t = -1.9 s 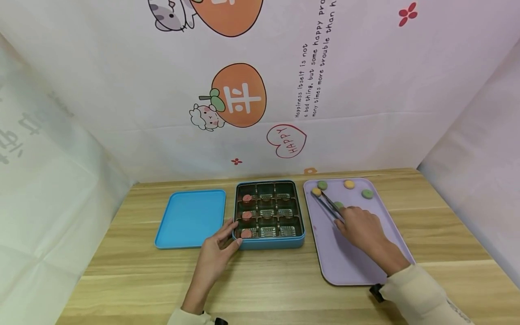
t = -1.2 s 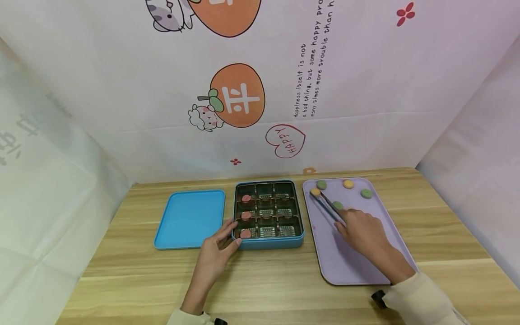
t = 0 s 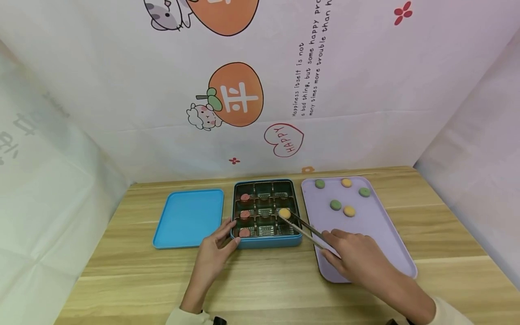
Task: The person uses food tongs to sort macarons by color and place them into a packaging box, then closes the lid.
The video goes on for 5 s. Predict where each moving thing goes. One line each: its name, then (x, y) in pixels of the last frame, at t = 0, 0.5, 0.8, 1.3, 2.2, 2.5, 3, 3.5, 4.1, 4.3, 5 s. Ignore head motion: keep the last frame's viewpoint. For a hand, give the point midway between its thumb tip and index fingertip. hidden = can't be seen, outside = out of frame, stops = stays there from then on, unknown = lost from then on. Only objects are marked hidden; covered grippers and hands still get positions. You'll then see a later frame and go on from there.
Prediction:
metal food tongs: (310, 234) (299, 238) (296, 238) (294, 237) (295, 238) (302, 233) (332, 226) (357, 227) (372, 229) stops
yellow macaron: (284, 213) (272, 221) (269, 223) (267, 223) (268, 230) stops
right hand: (326, 245) (314, 249) (310, 248) (310, 248) (311, 248) (317, 244) (346, 240) (371, 242) (387, 246) (385, 245) (382, 241)

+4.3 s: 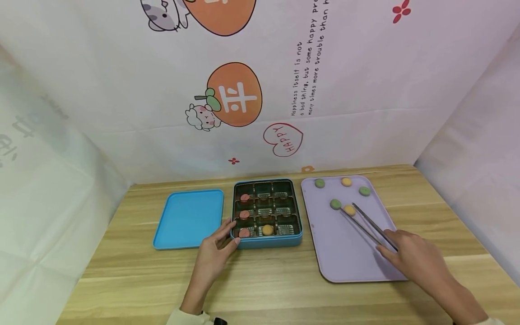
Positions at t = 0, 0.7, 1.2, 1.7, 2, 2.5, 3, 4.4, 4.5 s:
metal food tongs: (371, 227) (369, 227) (369, 227) (364, 224) (351, 222) (323, 219) (301, 218) (287, 220) (287, 220)
yellow macaron: (349, 210) (349, 208) (349, 207) (342, 202) (328, 199) (301, 196) (279, 198) (266, 203) (266, 203)
right hand: (385, 244) (382, 240) (383, 240) (378, 237) (363, 235) (337, 229) (317, 228) (302, 229) (302, 230)

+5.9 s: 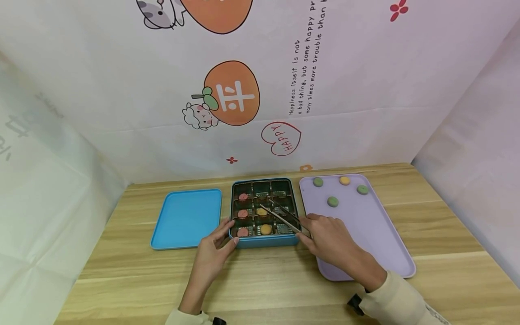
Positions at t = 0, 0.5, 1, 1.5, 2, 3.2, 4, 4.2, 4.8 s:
metal food tongs: (286, 218) (295, 208) (329, 191) (348, 191) (354, 192) (355, 194) (339, 190) (327, 191) (289, 202)
yellow macaron: (344, 181) (344, 181) (344, 181) (344, 181) (344, 181) (346, 179) (327, 171) (314, 172) (273, 185)
right hand: (304, 229) (313, 221) (345, 207) (361, 205) (367, 210) (367, 212) (351, 206) (341, 207) (307, 217)

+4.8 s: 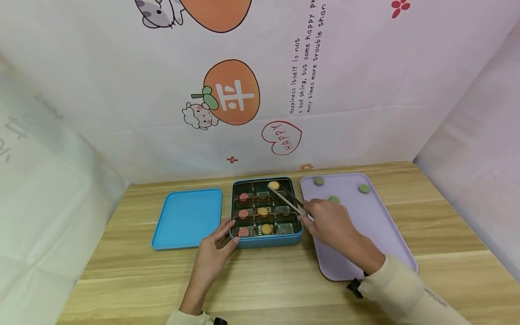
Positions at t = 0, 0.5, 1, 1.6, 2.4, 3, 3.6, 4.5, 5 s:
metal food tongs: (290, 201) (280, 201) (281, 201) (281, 200) (295, 196) (328, 198) (345, 209) stops
yellow macaron: (274, 185) (264, 186) (265, 188) (262, 194) stops
right hand: (308, 216) (297, 216) (297, 216) (297, 216) (311, 211) (344, 215) (360, 227) stops

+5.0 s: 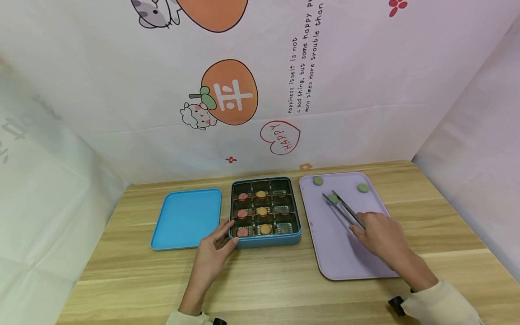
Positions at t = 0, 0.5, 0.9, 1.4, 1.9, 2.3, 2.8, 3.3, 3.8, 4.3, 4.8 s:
metal food tongs: (344, 211) (336, 211) (323, 223) (306, 236) (306, 236) (306, 236) (308, 233) (330, 217) (359, 204) (370, 197) (371, 198)
green macaron: (332, 199) (321, 195) (305, 205) (289, 220) (288, 223) (283, 228) stops
right hand: (359, 228) (352, 227) (337, 235) (323, 249) (323, 248) (322, 249) (324, 246) (345, 231) (374, 220) (385, 214) (386, 214)

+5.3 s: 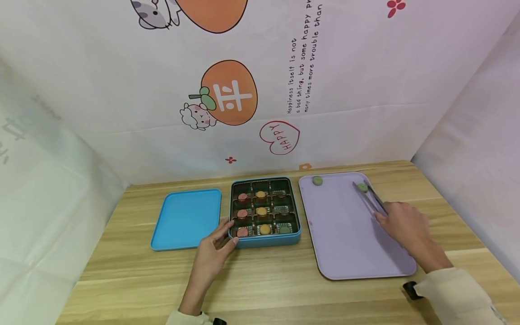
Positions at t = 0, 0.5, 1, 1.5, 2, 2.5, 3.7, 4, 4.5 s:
metal food tongs: (371, 199) (369, 199) (353, 199) (322, 211) (302, 218) (299, 218) (315, 201) (325, 194) (327, 193)
green macaron: (362, 187) (360, 187) (340, 184) (306, 193) (287, 202) (285, 203) (284, 210) stops
right hand: (386, 216) (384, 216) (367, 215) (338, 223) (319, 229) (317, 228) (332, 213) (341, 208) (342, 209)

